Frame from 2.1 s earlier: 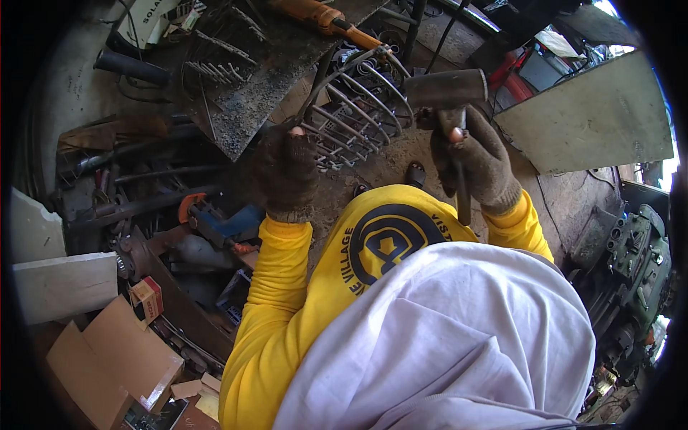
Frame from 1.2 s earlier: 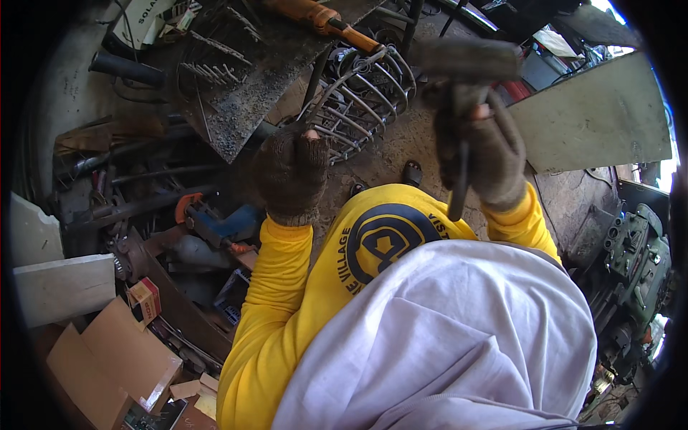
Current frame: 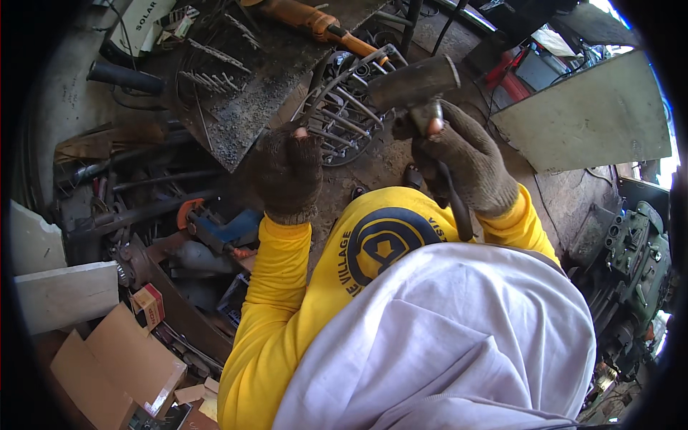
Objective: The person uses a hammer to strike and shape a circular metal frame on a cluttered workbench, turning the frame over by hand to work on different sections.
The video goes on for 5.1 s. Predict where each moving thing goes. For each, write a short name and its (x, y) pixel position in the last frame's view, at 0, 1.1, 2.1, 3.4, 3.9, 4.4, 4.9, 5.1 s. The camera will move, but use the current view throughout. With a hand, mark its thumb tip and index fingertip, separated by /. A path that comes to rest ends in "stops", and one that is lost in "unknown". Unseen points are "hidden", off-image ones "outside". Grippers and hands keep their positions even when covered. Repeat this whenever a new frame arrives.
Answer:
steel hammer: (417, 88) (402, 86) (465, 69) (471, 77) (510, 82) (433, 139) (428, 127) (381, 159)
curved metal rod frame: (346, 105) (340, 108) (356, 103) (399, 102) (395, 110) (364, 107) (346, 121) (348, 122)
left hand: (299, 128)/(293, 128) (298, 129)/(291, 132) (301, 123)/(294, 128) (406, 205)/(378, 132) (314, 93)/(322, 76) (313, 100)/(292, 66) (308, 113)/(280, 80) (310, 115)/(282, 81)
right hand: (430, 120)/(408, 122) (427, 114)/(404, 118) (442, 121)/(422, 125) (460, 103)/(448, 91) (465, 103)/(477, 78) (432, 165)/(430, 143) (420, 174)/(415, 138) (399, 186)/(399, 162)

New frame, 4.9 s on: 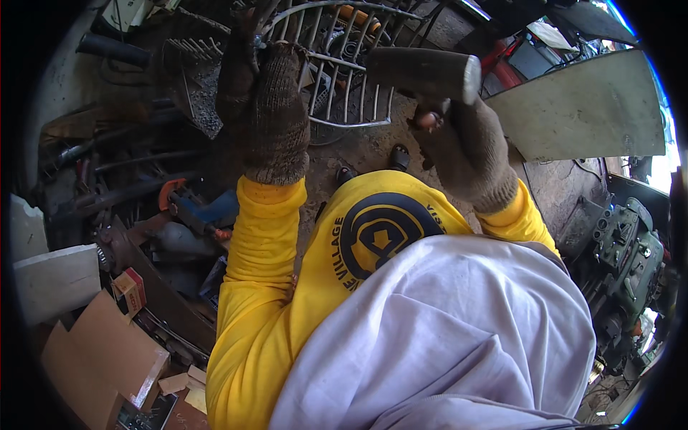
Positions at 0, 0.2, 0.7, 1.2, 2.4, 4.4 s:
steel hammer: (426, 76) (373, 113) (380, 105) (397, 87) (520, 86) (488, 98)
curved metal rod frame: (339, 62) (341, 63) (326, 61) (338, 53) (400, 56) (360, 63)
left hand: (298, 52)/(272, 19) (300, 55)/(274, 20) (280, 47)/(251, 11) (282, 59)/(247, 25) (345, 75)/(356, 60) (249, 41)/(273, 44)
right hand: (416, 124)/(411, 88) (391, 142)/(392, 118) (390, 137)/(393, 118) (393, 122)/(391, 95) (503, 112)/(500, 66) (479, 105)/(467, 104)

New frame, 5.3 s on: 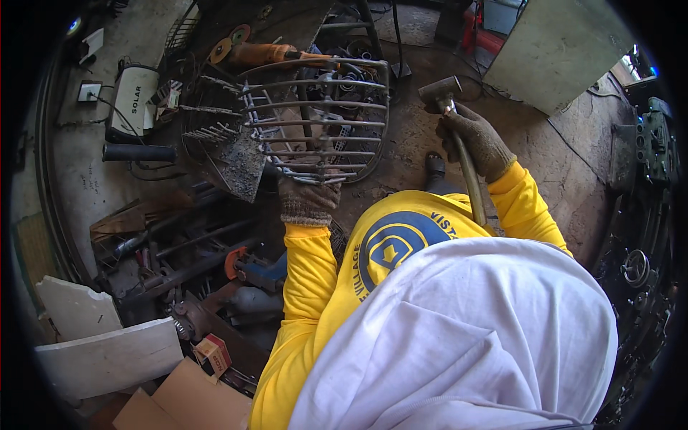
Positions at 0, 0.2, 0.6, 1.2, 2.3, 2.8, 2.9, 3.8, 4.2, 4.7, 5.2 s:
steel hammer: (443, 96) (452, 79) (463, 38) (466, 44) (385, 77) (378, 99) (393, 86) (507, 31) (503, 10) (469, 19) (460, 19)
curved metal rod frame: (317, 120) (316, 119) (395, 85) (416, 82) (335, 68) (313, 72) (319, 79) (384, 54) (420, 49) (426, 74) (418, 84)
left hand: (304, 166)/(315, 155) (262, 152)/(287, 136) (329, 88)/(329, 105) (418, 112)/(393, 106) (299, 75)/(271, 54) (281, 83)/(250, 66) (283, 87)/(251, 70) (334, 78)/(348, 66) (384, 95)/(363, 59) (390, 80)/(387, 91) (362, 81)/(365, 83)
right hand: (448, 111)/(436, 109) (459, 92)/(444, 95) (467, 62)/(456, 57) (474, 59)/(458, 69) (408, 109)/(387, 83) (403, 124)/(395, 112) (402, 120)/(388, 103) (501, 70)/(466, 34) (494, 30)/(479, 33) (467, 39)/(458, 50) (464, 41)/(456, 53)

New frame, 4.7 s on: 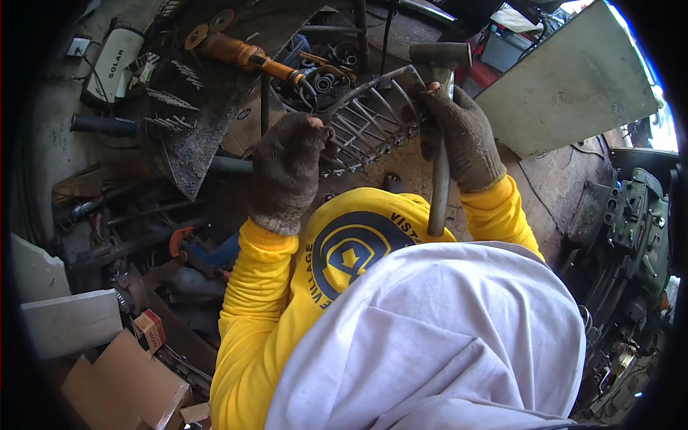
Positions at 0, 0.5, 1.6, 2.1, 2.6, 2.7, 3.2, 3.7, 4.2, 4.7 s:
steel hammer: (442, 62) (429, 62) (410, 67) (410, 59) (398, 51) (398, 47) (347, 110) (376, 101) (337, 112) (370, 103)
curved metal rod frame: (368, 120) (354, 131) (346, 136) (342, 127) (331, 117) (328, 116) (319, 120) (305, 112) (309, 121) (303, 110)
left hand: (321, 125)/(321, 131) (294, 121)/(301, 119) (295, 131)/(302, 136) (295, 150)/(284, 128) (279, 139)/(277, 142) (271, 135)/(273, 140) (275, 132)/(276, 142) (260, 130)/(261, 138) (264, 130)/(263, 142) (246, 127)/(251, 139)
right hand: (429, 87)/(418, 94) (422, 91)/(413, 100) (399, 97)/(393, 104) (393, 90)/(392, 97) (385, 83)/(383, 91) (388, 83)/(390, 81) (354, 145)/(356, 122) (369, 141)/(357, 111) (348, 143)/(352, 129) (365, 137)/(350, 110)

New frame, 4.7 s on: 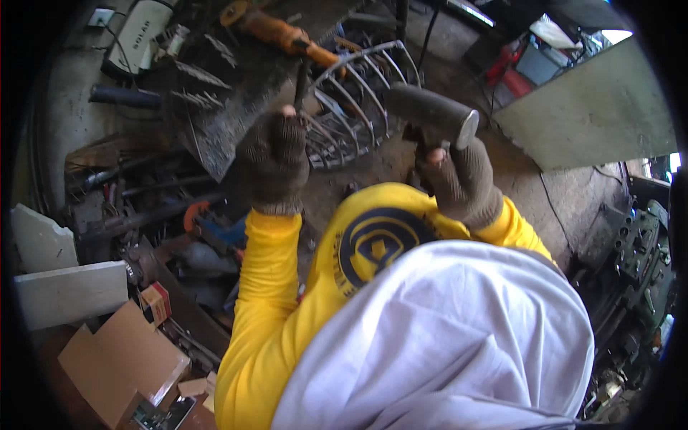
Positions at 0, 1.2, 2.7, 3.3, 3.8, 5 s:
steel hammer: (432, 114) (475, 84) (501, 72) (418, 129) (452, 121) (518, 104)
curved metal rod frame: (355, 105) (378, 115) (381, 100) (344, 86) (325, 78) (355, 91)
left hand: (293, 116)/(295, 127) (291, 130)/(287, 112) (324, 84)/(335, 75) (323, 122)/(324, 106) (319, 109)/(301, 96) (321, 115)/(319, 102)
right hand: (424, 148)/(409, 116) (458, 125)/(456, 103) (470, 88)/(489, 59) (416, 169)/(422, 146) (440, 159)/(434, 144) (489, 130)/(491, 96)

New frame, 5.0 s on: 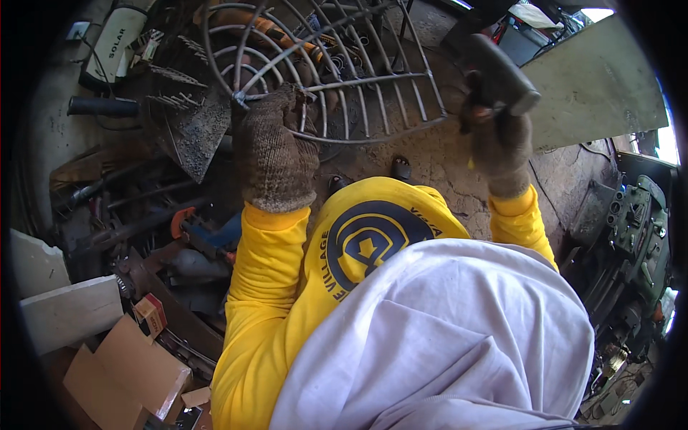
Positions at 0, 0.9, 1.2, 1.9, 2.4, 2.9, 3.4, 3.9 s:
steel hammer: (499, 75) (522, 76) (510, 81) (502, 75) (517, 86) (450, 94) (430, 106) (472, 90)
curved metal rod frame: (328, 75) (419, 99) (417, 117) (405, 119) (383, 100) (363, 103) (363, 98) (363, 96)
left hand: (295, 102)/(292, 90) (352, 112)/(326, 83) (335, 112)/(324, 121) (335, 111)/(324, 113) (308, 105)/(303, 107) (299, 111)/(296, 119) (290, 104)/(287, 105) (290, 101)/(292, 113)
right hand: (472, 103)/(471, 69) (516, 86)/(488, 93) (504, 94)/(485, 100) (493, 93)/(480, 91) (491, 139)/(466, 112) (450, 150)/(424, 129) (437, 150)/(427, 135) (460, 148)/(432, 136)

